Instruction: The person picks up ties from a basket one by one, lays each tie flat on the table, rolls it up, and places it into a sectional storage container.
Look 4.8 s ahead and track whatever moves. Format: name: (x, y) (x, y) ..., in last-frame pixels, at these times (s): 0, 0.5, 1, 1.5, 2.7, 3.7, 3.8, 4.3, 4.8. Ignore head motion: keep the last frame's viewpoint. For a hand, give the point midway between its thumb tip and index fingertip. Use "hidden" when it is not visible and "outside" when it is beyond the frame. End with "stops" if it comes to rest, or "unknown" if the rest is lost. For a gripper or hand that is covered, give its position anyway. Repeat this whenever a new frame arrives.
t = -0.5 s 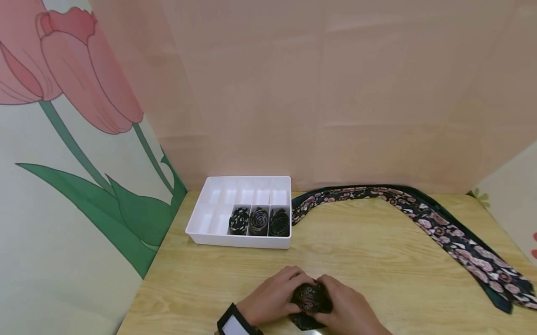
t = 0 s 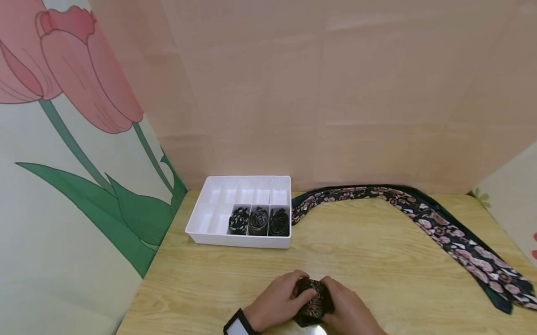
dark brown paisley tie: (313, 301) (310, 278) (304, 271) (301, 277) (277, 185) (282, 188) stops
left hand: (327, 284) (325, 266) (323, 269) (321, 277) (291, 182) (295, 190) (294, 191) (290, 192) (296, 199)
right hand: (332, 302) (328, 276) (325, 270) (320, 280) (302, 226) (301, 226) (302, 227) (303, 226) (310, 226)

